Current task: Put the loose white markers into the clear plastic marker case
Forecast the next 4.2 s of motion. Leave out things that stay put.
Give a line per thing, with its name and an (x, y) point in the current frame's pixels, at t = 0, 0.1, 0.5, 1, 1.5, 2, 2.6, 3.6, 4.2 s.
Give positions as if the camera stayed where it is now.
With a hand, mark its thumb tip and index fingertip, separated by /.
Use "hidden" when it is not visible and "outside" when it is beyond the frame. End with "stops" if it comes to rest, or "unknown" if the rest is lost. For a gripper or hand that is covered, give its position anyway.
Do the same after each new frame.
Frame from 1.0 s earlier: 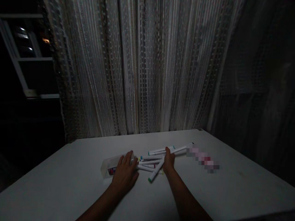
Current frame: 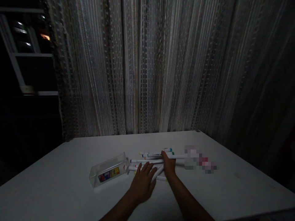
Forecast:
bunch of white markers: (154, 163) (154, 163) (150, 161) (152, 164) (150, 164) (148, 165) (149, 167) (143, 172) (145, 170)
left hand: (154, 181)/(158, 168) (151, 178)/(157, 168) (148, 177)/(156, 167) (147, 176)/(152, 159) (154, 184)/(159, 168) (146, 168)/(151, 157) (142, 172)/(147, 165) (138, 179)/(144, 164) (146, 176)/(147, 166)
right hand: (163, 150)/(164, 151) (165, 150)/(166, 149) (159, 154)/(157, 152) (158, 162)/(155, 159) (156, 154)/(156, 149) (153, 169)/(154, 160) (164, 165)/(160, 155) (143, 170)/(143, 155) (172, 180)/(170, 179)

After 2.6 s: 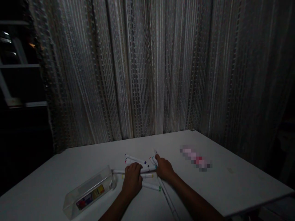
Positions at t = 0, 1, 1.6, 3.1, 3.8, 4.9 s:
clear plastic marker case: (89, 193) (89, 193) (89, 193) (89, 193) (89, 193) (89, 186)
bunch of white markers: (144, 172) (139, 177) (141, 175) (136, 173) (136, 175) (141, 173)
left hand: (137, 177)/(143, 169) (133, 186)/(139, 169) (142, 181)/(142, 171) (143, 182)/(142, 172) (142, 201)/(147, 187) (88, 183)/(87, 172)
right hand: (159, 168)/(156, 158) (138, 176)/(138, 160) (167, 183)/(166, 182) (151, 192)/(151, 187) (142, 180)/(138, 179) (133, 196)/(130, 183)

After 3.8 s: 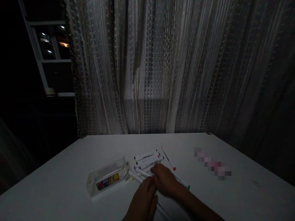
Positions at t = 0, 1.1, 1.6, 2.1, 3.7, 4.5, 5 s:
clear plastic marker case: (107, 177) (110, 171) (103, 163) (110, 159) (110, 159) (159, 135) (179, 145)
bunch of white markers: (149, 169) (154, 169) (150, 168) (151, 167) (150, 163) (150, 163) (153, 164)
white marker with orange cap: (169, 158) (169, 158) (167, 153) (155, 149) stops
left hand: (155, 195)/(160, 183) (107, 168)/(105, 159) (100, 168)/(96, 162) (153, 189)/(152, 171) (118, 190)/(111, 175) (136, 176)/(136, 168) (152, 164)/(146, 156)
right hand: (155, 176)/(151, 173) (146, 189)/(143, 176) (165, 165)/(164, 159) (163, 152)/(160, 151) (118, 182)/(133, 152) (160, 132)/(163, 130) (182, 139)/(186, 135)

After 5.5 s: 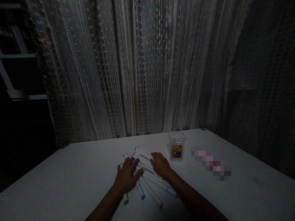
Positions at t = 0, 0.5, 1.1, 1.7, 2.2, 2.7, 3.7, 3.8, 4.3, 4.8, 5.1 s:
bunch of white markers: (144, 174) (138, 180) (135, 175) (133, 181) (133, 181) (134, 182) (134, 181) (134, 181) (132, 186) (130, 182) (131, 180)
white marker with orange cap: (146, 152) (147, 158) (152, 159) (152, 159) (152, 159) (151, 152) hidden hidden hidden hidden hidden
left hand: (141, 169)/(138, 160) (138, 177)/(137, 166) (132, 170)/(131, 162) (125, 180)/(125, 168) (121, 177)/(123, 163) (121, 169)/(123, 159) (134, 167)/(134, 158) (133, 167)/(135, 160) (131, 184)/(133, 170) (138, 218)/(140, 184) (133, 210)/(135, 183)
right hand: (151, 159)/(151, 154) (144, 174)/(148, 161) outside/(128, 191) (141, 170)/(142, 164) (145, 170)/(141, 164) (159, 159)/(157, 153) (132, 174)/(139, 163) (133, 172)/(140, 161) (133, 162)/(136, 154) (127, 158)/(128, 154) (126, 160)/(125, 153)

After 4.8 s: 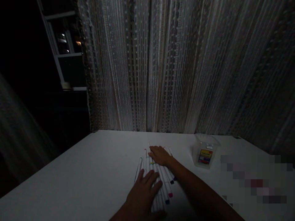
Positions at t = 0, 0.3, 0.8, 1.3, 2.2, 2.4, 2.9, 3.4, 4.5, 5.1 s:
white marker with yellow cap: hidden hidden hidden (176, 163) (176, 163) (176, 163) (176, 163) (176, 163) (183, 182) (180, 166)
left hand: (164, 216)/(165, 183) (159, 207)/(160, 181) (149, 187)/(148, 170) (150, 180)/(148, 165) (151, 175)/(154, 169) (154, 178)/(157, 170) (153, 176)/(157, 172) (155, 203)/(155, 176) (170, 173)/(166, 160) (178, 181)/(177, 170)
right hand: (149, 154)/(149, 150) (149, 155)/(147, 149) (147, 156)/(149, 159) (152, 177)/(152, 169) (158, 209)/(161, 184) (151, 200)/(157, 176) (141, 220)/(144, 184) (170, 174)/(172, 162) (182, 167)/(179, 162) (182, 173)/(180, 169)

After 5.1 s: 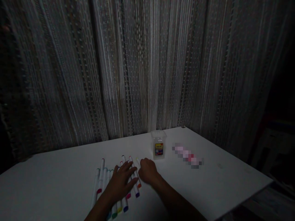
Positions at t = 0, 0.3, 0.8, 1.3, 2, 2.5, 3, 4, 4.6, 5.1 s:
clear plastic marker case: (159, 145) (159, 145) (159, 145) (150, 158) (148, 162) (147, 160) (146, 163) stops
white marker with yellow cap: (139, 164) (150, 137) (153, 141) (147, 154) (145, 158) (143, 155) stops
white marker with orange cap: (135, 172) (135, 172) (135, 172) (135, 172) (135, 172) (135, 172) (135, 172) (132, 171) (163, 147) (147, 145)
left hand: (136, 179)/(136, 168) (134, 179)/(136, 168) (132, 180)/(135, 169) (129, 179)/(129, 167) (114, 173)/(116, 163) (114, 174)/(116, 164) (143, 166)/(137, 148) (110, 173)/(112, 162) (118, 170)/(118, 159) (153, 160)/(147, 148)
right hand: (141, 169)/(140, 167) (148, 132)/(149, 129) (153, 133)/(152, 132) (148, 145)/(146, 147) (145, 147)/(143, 146) (143, 144)/(141, 141) (142, 145)/(141, 144) (139, 184)/(139, 185) (178, 137)/(177, 138) (151, 131)/(152, 135)

